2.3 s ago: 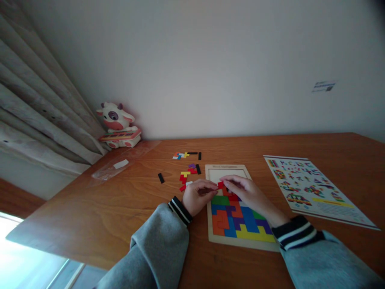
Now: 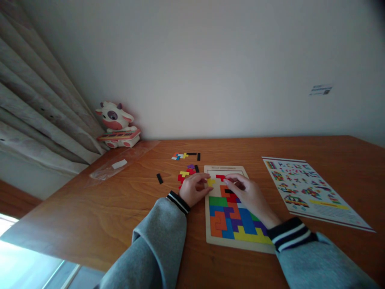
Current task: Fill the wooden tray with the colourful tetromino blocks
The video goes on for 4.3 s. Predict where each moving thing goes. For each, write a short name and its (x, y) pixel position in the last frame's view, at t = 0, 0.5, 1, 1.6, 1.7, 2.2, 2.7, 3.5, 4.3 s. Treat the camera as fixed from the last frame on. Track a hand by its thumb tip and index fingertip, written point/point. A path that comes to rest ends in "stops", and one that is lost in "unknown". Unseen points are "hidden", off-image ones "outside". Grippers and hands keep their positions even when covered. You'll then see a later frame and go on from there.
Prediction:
red tetromino block: (221, 179) (222, 186) (222, 188) (223, 188) (223, 187) (225, 176) (227, 178) (225, 176) (223, 187)
left hand: (212, 189)/(210, 178) (213, 190)/(210, 177) (217, 193)/(213, 181) (219, 196)/(216, 183) (219, 195)/(215, 183) (218, 195)/(214, 181) (217, 194)/(215, 186) (218, 196)/(219, 192) (218, 193)/(217, 185)
right hand: (226, 181)/(224, 179) (224, 183)/(223, 182) (223, 184)/(222, 180) (223, 185)/(223, 181) (224, 184)/(223, 179) (226, 180)/(223, 178) (226, 182)/(226, 181) (228, 179)/(225, 179) (226, 187)/(223, 187)

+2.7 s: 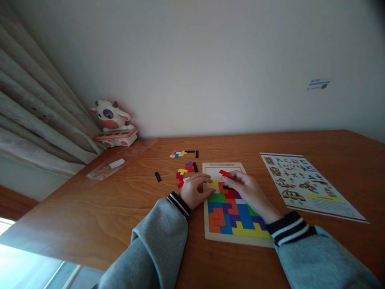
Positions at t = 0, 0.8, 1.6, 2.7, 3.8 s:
red tetromino block: (225, 174) (223, 173) (222, 184) (223, 185) (249, 174)
left hand: (215, 191)/(213, 183) (216, 193)/(217, 189) (216, 190)/(216, 182) (220, 197)/(220, 190) (222, 201)/(224, 195)
right hand: (224, 178)/(224, 178) (226, 175)/(223, 175) (224, 184)/(221, 184) (225, 183)/(222, 183) (242, 175)/(235, 171)

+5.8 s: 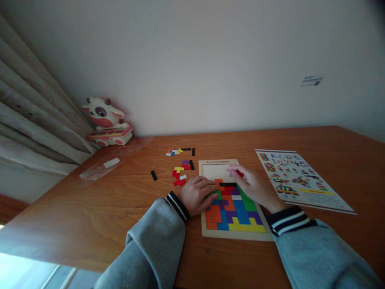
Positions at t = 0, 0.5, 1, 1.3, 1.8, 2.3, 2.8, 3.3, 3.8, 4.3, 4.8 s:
red tetromino block: (238, 173) (226, 183) (211, 179) (204, 177) (206, 181) stops
left hand: (216, 196)/(220, 188) (213, 191)/(220, 184) (207, 181)/(208, 179) (201, 178)/(202, 177) (204, 179)/(203, 177) (203, 188)/(213, 178) (204, 191)/(215, 182) (202, 187)/(211, 181) (174, 177)/(178, 175) (176, 176)/(175, 173) (173, 171)/(176, 167)
right hand: (232, 172)/(226, 170) (219, 185)/(217, 183) (229, 172)/(226, 176) (232, 171)/(229, 179) (230, 173)/(229, 181) stops

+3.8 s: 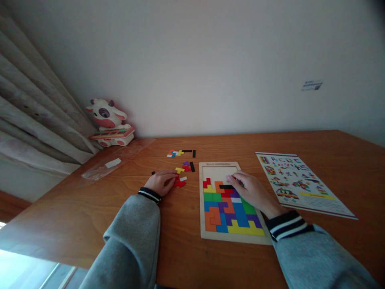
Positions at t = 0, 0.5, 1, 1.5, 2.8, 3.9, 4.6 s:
red tetromino block: (176, 176) (172, 176) (171, 173) (204, 170) (207, 176) stops
left hand: (174, 179)/(178, 176) (176, 177)/(176, 174) (174, 172)/(177, 169) (205, 172)/(207, 170) (203, 185)/(211, 180) (190, 175)/(188, 170) (191, 177)/(190, 171)
right hand: (228, 178)/(228, 184) (228, 178)/(228, 184) (228, 178)/(228, 184) (228, 178)/(227, 184) (228, 178)/(227, 184) (228, 177)/(227, 183) (234, 171)/(229, 176)

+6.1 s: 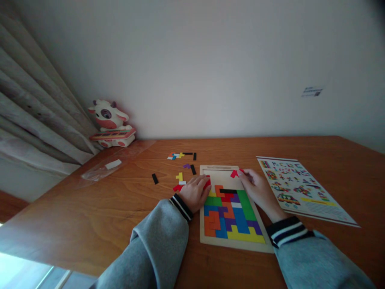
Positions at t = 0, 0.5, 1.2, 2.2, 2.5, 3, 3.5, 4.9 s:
red tetromino block: (235, 173) (233, 176) (223, 184) stops
red tetromino block: (177, 188) (177, 188) (177, 188) (182, 188) (186, 187) (193, 189) (205, 189) (239, 175)
left hand: (210, 187)/(211, 179) (211, 190)/(212, 182) (219, 202)/(224, 197) (191, 188)/(185, 184) (187, 188)/(187, 187) (197, 192)/(199, 186) (208, 192)/(205, 191) (209, 197)/(212, 193)
right hand: (239, 173)/(237, 174) (237, 177)/(237, 175) (228, 184)/(229, 185) (230, 180)/(230, 185) (232, 179)/(231, 184) (235, 175)/(235, 180) (225, 185)/(222, 186) (240, 179)/(235, 175)

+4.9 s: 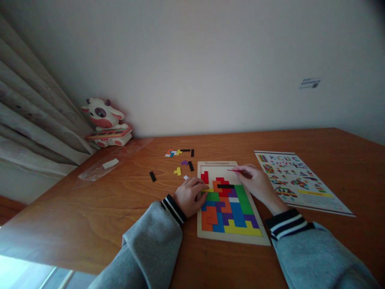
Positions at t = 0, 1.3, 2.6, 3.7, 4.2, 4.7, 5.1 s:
red tetromino block: (236, 170) (228, 181) stops
yellow T-shaped block: (178, 171) (178, 171) hidden (176, 181) (174, 189) stops
long black bar block: (185, 150) (185, 150) (185, 150) (188, 155) (182, 163) (180, 165) hidden
left hand: (207, 193)/(209, 189) (220, 198)/(224, 192) (188, 165)/(182, 154) (192, 167)/(189, 158) (187, 164)/(184, 157) (183, 165)/(184, 167) (195, 168)/(198, 160)
right hand: (237, 173)/(232, 170) (231, 175)/(228, 179) (239, 176)/(231, 166) stops

